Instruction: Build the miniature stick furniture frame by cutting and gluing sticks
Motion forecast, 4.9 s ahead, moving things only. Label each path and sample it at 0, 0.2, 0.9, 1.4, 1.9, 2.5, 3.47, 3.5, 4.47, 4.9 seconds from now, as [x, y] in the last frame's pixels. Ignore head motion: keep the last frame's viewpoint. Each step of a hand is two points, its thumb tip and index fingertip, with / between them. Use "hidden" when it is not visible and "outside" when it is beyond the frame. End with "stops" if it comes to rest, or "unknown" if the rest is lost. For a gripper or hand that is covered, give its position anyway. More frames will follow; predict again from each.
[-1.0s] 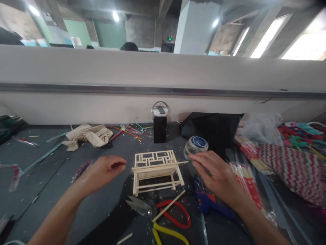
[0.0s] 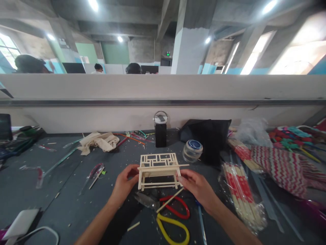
miniature wooden stick furniture frame: [159, 170] [159, 165] [151, 168] [155, 175] [149, 171] [157, 174] [159, 183] [159, 184] [153, 171] [159, 161]
left hand: [142, 173]/[140, 169] [138, 167]/[136, 164] [141, 167]/[145, 159] [147, 175]/[147, 169] [145, 176]/[141, 165] [147, 176]/[146, 168] [150, 178]/[150, 173] [150, 178]/[150, 173] [142, 171]/[142, 167] [145, 162]/[145, 153]
right hand: [177, 176]/[174, 176] [180, 177]/[178, 174] [178, 169]/[175, 169] [177, 173]/[173, 174] [156, 174]/[158, 178] [180, 153]/[185, 167] [164, 162]/[163, 164] [164, 162]/[163, 165] [201, 158]/[199, 160] [180, 226]/[172, 209]

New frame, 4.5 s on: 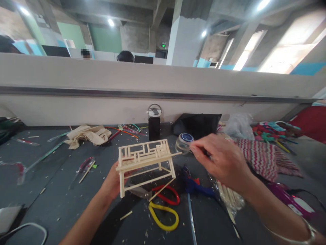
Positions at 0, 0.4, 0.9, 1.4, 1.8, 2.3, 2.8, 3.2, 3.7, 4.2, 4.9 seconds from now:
miniature wooden stick furniture frame: [146, 163] [151, 153] [145, 149] [154, 176] [156, 180] [157, 181] [156, 174] [156, 171] [152, 154] [140, 141] [139, 146]
scissors with red and yellow handles: [155, 201] [155, 202] [178, 183] [222, 148] [202, 154] [207, 159] [210, 164] [205, 167] [194, 189] [149, 214] [153, 213]
left hand: [134, 163]/[135, 159] [138, 154]/[137, 145] [133, 152]/[135, 148] [142, 166]/[145, 160] [142, 164]/[146, 161] [143, 167]/[147, 163] [144, 166]/[146, 162] [142, 165]/[143, 159] [139, 157]/[139, 152] [132, 149]/[129, 144] [132, 153]/[127, 144]
right hand: [193, 149]/[191, 151] [170, 212]/[163, 198] unknown

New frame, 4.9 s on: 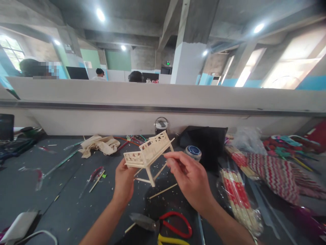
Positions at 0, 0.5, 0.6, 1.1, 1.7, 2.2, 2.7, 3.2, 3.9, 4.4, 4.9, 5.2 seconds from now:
miniature wooden stick furniture frame: [149, 157] [150, 159] [150, 159] [150, 159] [150, 155] [161, 154] [154, 177] [156, 179] [162, 184] [136, 159] [133, 157] [129, 155]
left hand: [143, 163]/[138, 154] [140, 166]/[138, 155] [141, 166]/[139, 156] [144, 164]/[140, 156] [138, 164]/[137, 155] [145, 174]/[139, 149] [151, 174]/[154, 163] [157, 175]/[159, 166] [163, 175]/[164, 170] [134, 156]/[136, 152] [131, 156]/[134, 151] [128, 155]/[129, 149]
right hand: [169, 163]/[164, 163] [165, 162]/[163, 165] [167, 164]/[169, 168] [158, 179]/[157, 181] [171, 166]/[169, 179] [173, 176]/[173, 175] [175, 188]/[170, 187] [178, 174]/[176, 174] [177, 168]/[176, 168] [171, 221]/[165, 211] outside/[161, 223] outside/[162, 220]

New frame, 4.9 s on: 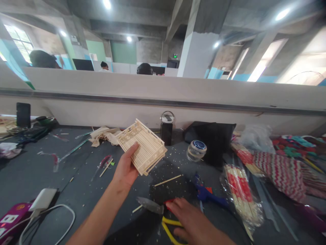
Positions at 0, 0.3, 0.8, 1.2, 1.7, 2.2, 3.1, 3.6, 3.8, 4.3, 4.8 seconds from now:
miniature wooden stick furniture frame: [142, 146] [137, 145] [136, 143] [148, 150] [158, 183] [159, 188] [159, 188] [158, 186] [158, 186] [153, 184] [153, 185]
scissors with red and yellow handles: [166, 212] [165, 212] [191, 192] [219, 167] [213, 173] [213, 181] [209, 180] [205, 178] [203, 178] [200, 176] [197, 174]
left hand: [139, 145]/[142, 141] [137, 144]/[137, 139] [138, 141]/[134, 136] [152, 156]/[146, 147] [160, 182]/[161, 175] [161, 189]/[161, 186] [160, 189]/[161, 186] [159, 187]/[161, 184] [159, 186]/[159, 186] [155, 183]/[159, 175] [155, 184]/[158, 179]
right hand: [180, 234]/[165, 207] [182, 229]/[166, 205] [185, 205]/[180, 184] [206, 165]/[205, 153] [222, 180]/[198, 165] [221, 186]/[197, 174] [214, 187]/[195, 176] [211, 185]/[192, 176] [211, 185]/[191, 174] [207, 184]/[187, 169] [202, 177]/[185, 165]

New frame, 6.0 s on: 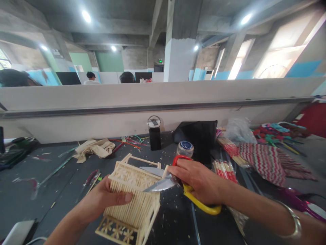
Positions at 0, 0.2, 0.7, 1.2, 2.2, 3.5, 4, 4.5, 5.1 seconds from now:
miniature wooden stick furniture frame: [132, 199] [131, 198] [125, 198] [127, 187] [95, 152] [70, 149] [82, 147] [77, 147] [121, 132]
scissors with red and yellow handles: [178, 180] [180, 179] [187, 170] [179, 194] [171, 206] stops
crumpled beige cloth: [94, 149] [94, 149] [94, 149] [94, 149] [94, 149] [94, 149] [94, 149] [109, 152] [94, 156]
left hand: [132, 199]/[140, 187] [131, 197]/[137, 190] [124, 191]/[134, 181] [124, 179]/[133, 178] [97, 155]/[94, 146] [74, 152]/[66, 144] [85, 150]/[79, 142] [80, 150]/[75, 142] [121, 134]/[121, 129]
right hand: [187, 182]/[170, 176] [186, 180]/[171, 176] [182, 172]/[173, 166] [181, 202]/[172, 190] [155, 176]/[153, 160] [122, 152]/[122, 147] [133, 141]/[135, 137] [114, 153]/[117, 148] [137, 164]/[139, 155]

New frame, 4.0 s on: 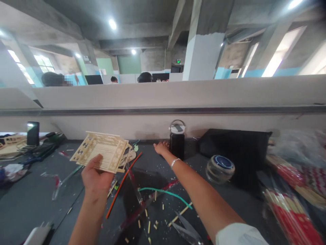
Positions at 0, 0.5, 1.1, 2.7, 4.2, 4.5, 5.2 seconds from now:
miniature wooden stick furniture frame: [101, 152] [96, 151] [141, 136] [148, 147] [148, 147] [148, 147] [147, 145]
scissors with red and yellow handles: [193, 233] [193, 233] [193, 233] [193, 233] [193, 233] [193, 233] [236, 231]
crumpled beige cloth: [128, 156] [127, 157] [111, 158] stops
orange-red pipe cleaner: [122, 182] [122, 182] hidden outside hidden hidden hidden
teal green pipe cleaner: [167, 193] [167, 193] [167, 193] [110, 195] hidden hidden hidden
clear and red plastic wrapper: [148, 203] [148, 203] [148, 203] outside hidden hidden hidden
left hand: [104, 155]/[97, 145] [99, 154]/[94, 145] [141, 137]/[140, 132] [104, 182]/[106, 180] unknown
right hand: [151, 146]/[153, 141] [132, 158]/[134, 152] [156, 175]/[158, 164] [121, 199]/[118, 193] outside outside/[248, 227] outside/[254, 239]

